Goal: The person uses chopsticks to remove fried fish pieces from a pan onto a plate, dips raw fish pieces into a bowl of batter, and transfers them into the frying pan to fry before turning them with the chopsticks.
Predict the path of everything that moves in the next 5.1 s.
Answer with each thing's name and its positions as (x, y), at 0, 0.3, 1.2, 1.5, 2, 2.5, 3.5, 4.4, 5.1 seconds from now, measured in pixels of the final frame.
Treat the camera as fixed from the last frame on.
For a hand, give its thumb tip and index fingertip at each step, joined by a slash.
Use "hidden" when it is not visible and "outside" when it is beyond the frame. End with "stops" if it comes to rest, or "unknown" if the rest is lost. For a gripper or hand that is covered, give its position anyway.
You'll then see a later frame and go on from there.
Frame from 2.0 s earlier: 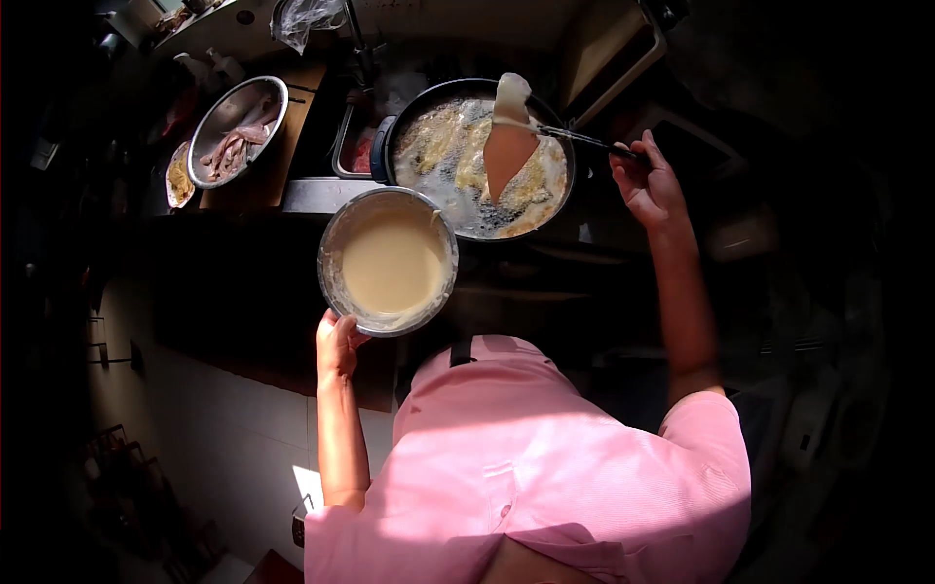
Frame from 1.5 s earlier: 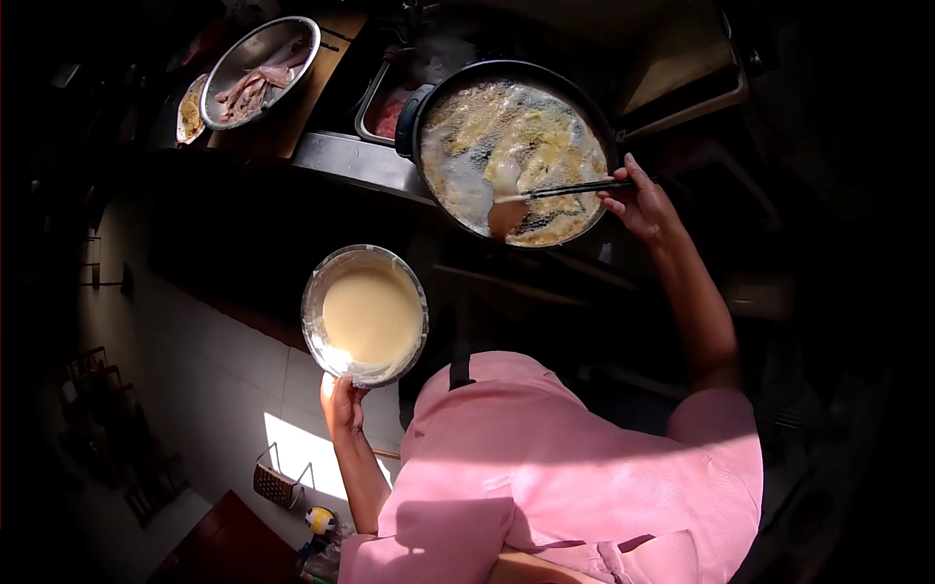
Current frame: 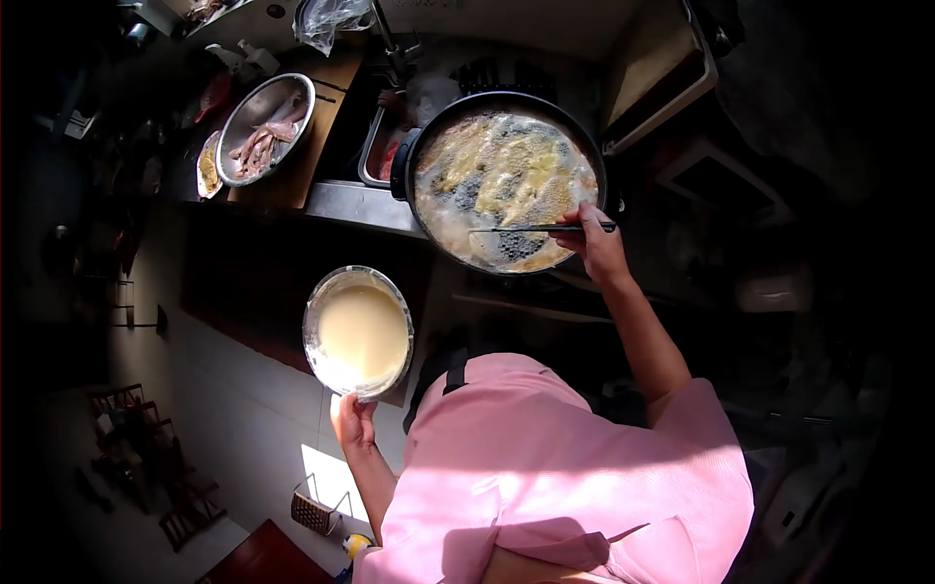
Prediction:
metal bowl of batter: (358, 333) (362, 327) (374, 330) (372, 324) (357, 287) (269, 242) (242, 225) (225, 208) (166, 185)
batter-coated black chopsticks: (544, 228) (580, 240) (524, 226) (550, 222) (471, 229) (295, 223) (222, 230) (304, 180) (288, 139)
left hand: (352, 394)/(349, 388) (349, 389)/(349, 384) (363, 394)/(357, 382) (363, 388)/(356, 375) (344, 348)/(342, 337) (258, 293)/(261, 284) (223, 274)/(227, 260) (210, 256)/(212, 249) (163, 221)/(163, 219)
right hand: (594, 200)/(574, 213) (634, 226)/(615, 234) (556, 221)/(540, 224) (603, 216)/(580, 220) (547, 210)/(514, 219) (322, 206)/(317, 217) (228, 235)/(229, 234) (363, 182)/(344, 187) (309, 145)/(298, 148)

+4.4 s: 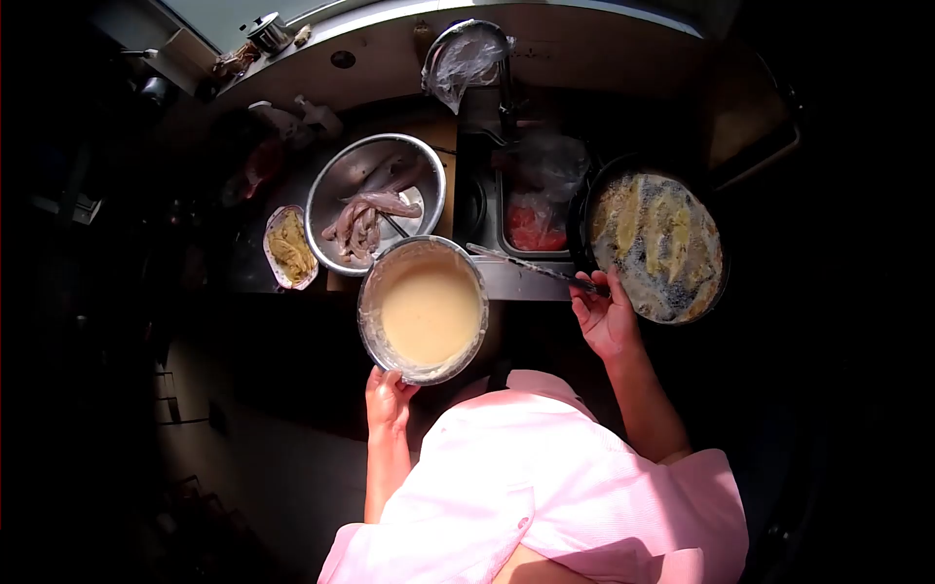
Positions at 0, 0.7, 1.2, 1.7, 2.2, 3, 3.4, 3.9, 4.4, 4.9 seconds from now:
metal bowl of batter: (424, 310) (246, 280) (243, 267) (241, 255) stops
batter-coated black chopsticks: (535, 269) (469, 219) (469, 220) (467, 220) (368, 224) (250, 223) (375, 206) (427, 230) (406, 200) (413, 194)
raw pink fish piece: (386, 204) (386, 204) (386, 204) (386, 204) (386, 204) (386, 204) (386, 204) (386, 204) (390, 194) (398, 188)
left hand: (398, 368)/(396, 359) (251, 323)/(248, 320) (252, 295)/(254, 292) (248, 282)/(252, 279) (291, 317)/(295, 318) (319, 402)/(323, 402) (315, 355)/(319, 355) (347, 295)/(351, 295) (322, 307)/(326, 307) (312, 311)/(316, 311)
right hand: (616, 269)/(598, 275) (529, 230)/(513, 233) (524, 235)/(508, 239) (519, 232)/(504, 237) (414, 209)/(402, 217) (259, 217)/(258, 218) (398, 198)/(392, 201) (455, 221)/(441, 226) (419, 191)/(411, 194) (417, 181)/(410, 186)

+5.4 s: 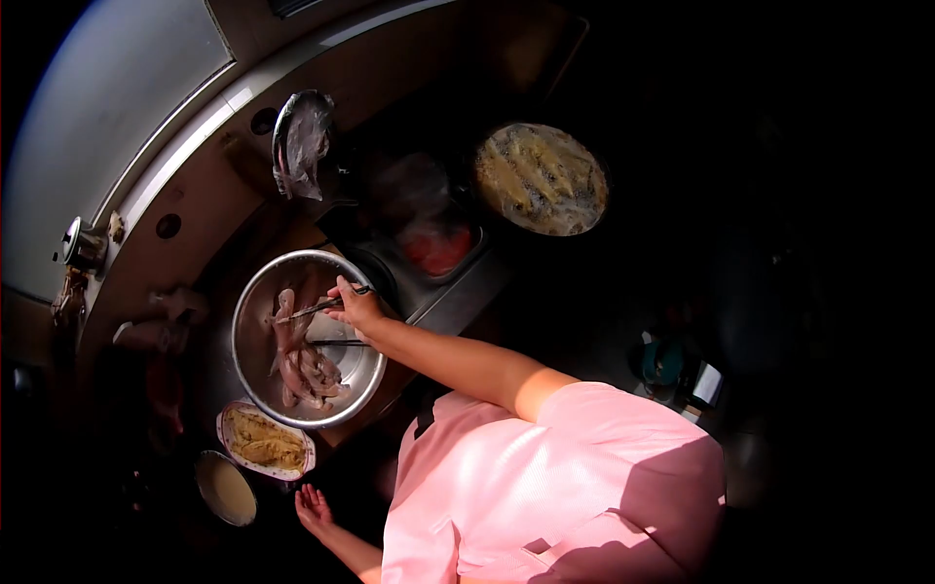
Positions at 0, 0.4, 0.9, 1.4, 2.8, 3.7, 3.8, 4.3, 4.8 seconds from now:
metal bowl of batter: (226, 488) (226, 488) (228, 487) (225, 499) (428, 355) (533, 309) (536, 308) (556, 297) (567, 286)
batter-coated black chopsticks: (321, 305) (314, 306) (319, 294) (299, 284) (499, 282) (614, 270) (615, 270) (640, 279) (642, 256)
raw pink fish piece: (285, 317) (290, 309) (290, 304) (261, 299) (422, 314) (528, 282) (529, 288) hidden hidden
left hand: (294, 494)/(296, 489) (268, 506)/(270, 500) (253, 502)/(253, 496) (261, 526)/(256, 522) (434, 417)/(422, 402) (529, 367)/(518, 355) (533, 366)/(521, 355) (554, 354)/(542, 343) (563, 340)/(551, 331)
right hand: (339, 277)/(332, 293) (358, 266)/(349, 283) (357, 251)/(349, 270) (342, 225)/(333, 249) (521, 239)/(511, 264) (627, 266)/(622, 269) (626, 266)/(622, 269) (650, 273)/(647, 278) (652, 253)/(646, 252)

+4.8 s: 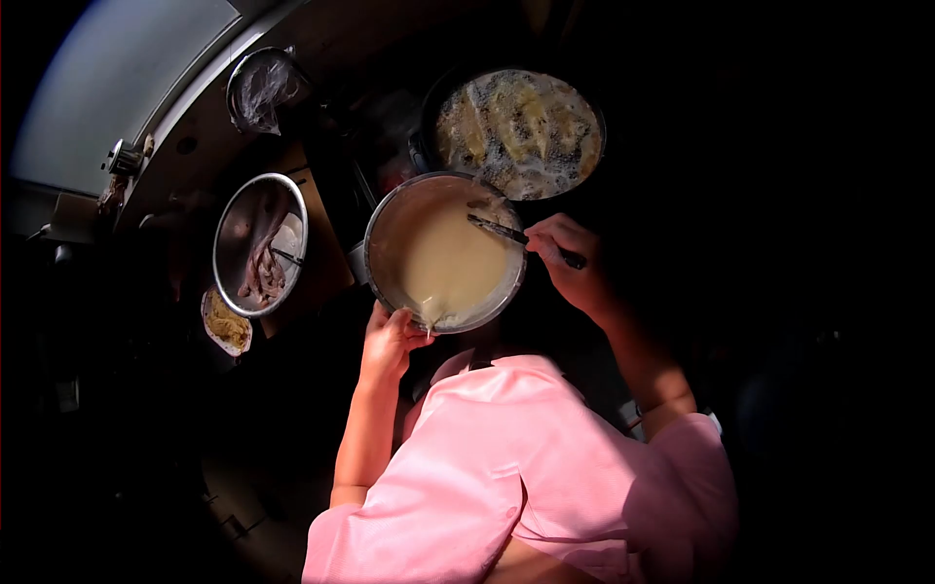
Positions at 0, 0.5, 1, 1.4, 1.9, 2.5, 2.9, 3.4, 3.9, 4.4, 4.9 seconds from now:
metal bowl of batter: (444, 253) (435, 233) (365, 264) (314, 370) (300, 390) (328, 227) (355, 208) (371, 247) (359, 258) (362, 268) (358, 272)
batter-coated black chopsticks: (524, 239) (494, 226) (412, 276) (346, 369) (330, 384) (360, 248) (391, 224) (411, 257) (400, 268) (403, 276) (399, 282)
black chopsticks: (286, 255) (286, 255) (286, 255) (286, 255) (269, 241) (546, 167) (552, 121) (502, 121) (484, 130) (518, 122) (491, 131)
left hand: (407, 309)/(409, 295) (398, 289)/(401, 275) (352, 330)/(351, 316) (331, 424)/(322, 413) (327, 437)/(316, 430) (317, 292)/(317, 278) (346, 272)/(344, 261) (381, 313)/(374, 301) (373, 326)/(364, 312) (374, 333)/(364, 321) (372, 340)/(362, 326)
right hand: (543, 240)/(537, 237) (510, 244)/(509, 236) (444, 286)/(400, 268) (296, 240)/(280, 249) (275, 242)/(268, 243) (599, 150)/(583, 160) (603, 103)/(585, 114) (517, 98)/(507, 114) (491, 122)/(487, 122) (539, 102)/(532, 116) (529, 110)/(513, 121)

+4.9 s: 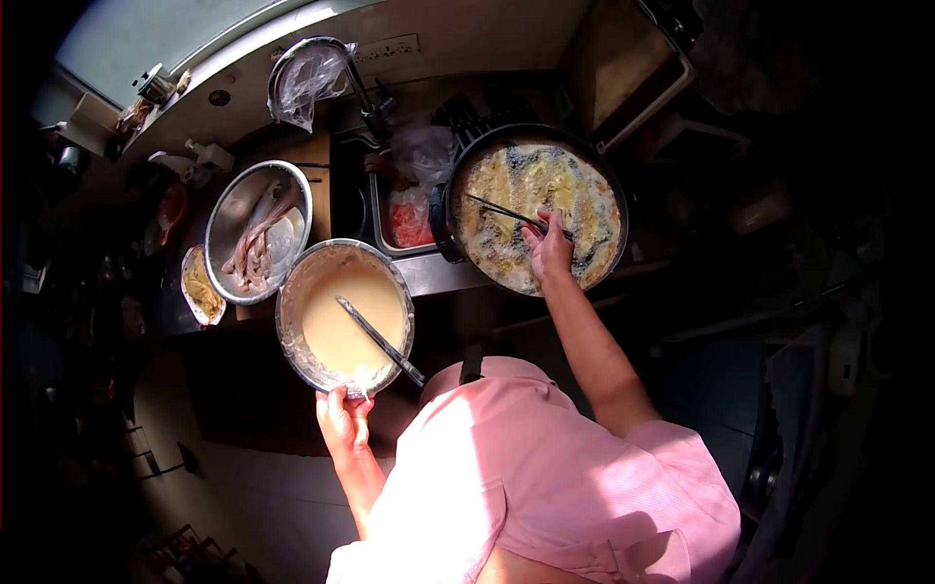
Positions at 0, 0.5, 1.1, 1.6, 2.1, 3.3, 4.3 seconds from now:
metal bowl of batter: (345, 318) (342, 320) (347, 311) (351, 310) (348, 303) (319, 302) (293, 383)
batter-coated black chopsticks: (380, 340) (377, 342) (382, 337) (385, 336) (379, 330) (340, 333) (319, 408)
black chopsticks: (516, 216) (509, 211) (566, 239) (542, 208) (546, 213) (591, 194) (595, 216)
golden fried fish piece: (497, 187) (497, 187) (497, 187) (502, 192) (503, 193) (499, 202) (504, 249)
left hand: (341, 387)/(335, 369) (338, 386)/(333, 369) (342, 380)/(337, 362) (343, 380)/(338, 361) (334, 370)/(331, 353) (293, 359)/(296, 342) (284, 436)/(283, 420)
right hand: (560, 211)/(540, 214) (551, 204)/(532, 208) (600, 230)/(583, 232) (584, 210)/(565, 209) (589, 212)/(570, 214) (654, 184)/(632, 190) (672, 217)/(645, 217)

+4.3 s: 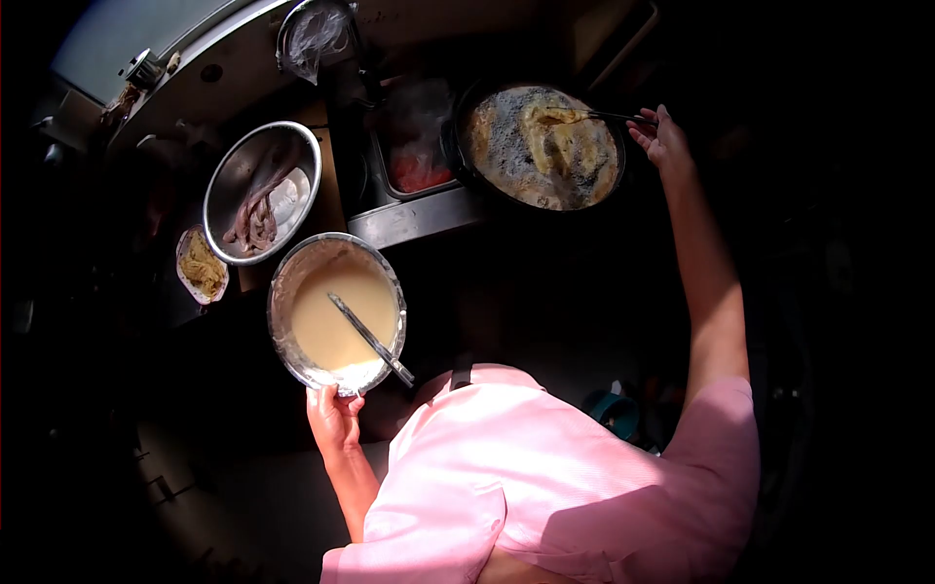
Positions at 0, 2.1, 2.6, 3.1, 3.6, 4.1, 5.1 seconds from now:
metal bowl of batter: (337, 314) hidden (292, 315) (240, 346) (224, 387) (223, 387) (226, 295)
batter-coated black chopsticks: (371, 339) hidden (325, 335) (265, 359) (244, 393) (243, 393) (242, 345)
black chopsticks: (602, 115) (606, 109) (573, 98) (304, 92) (169, 228) (203, 253) (625, 127)
golden fried fish piece: (544, 134) (553, 113) (520, 108) (262, 147) (165, 261) (199, 270) (199, 270)
right hand: (661, 105)/(641, 111) (656, 96)/(637, 102) (621, 77)/(603, 85) (322, 39)/(322, 58) (160, 196)/(166, 206) (198, 226)/(204, 234) (689, 118)/(657, 127)

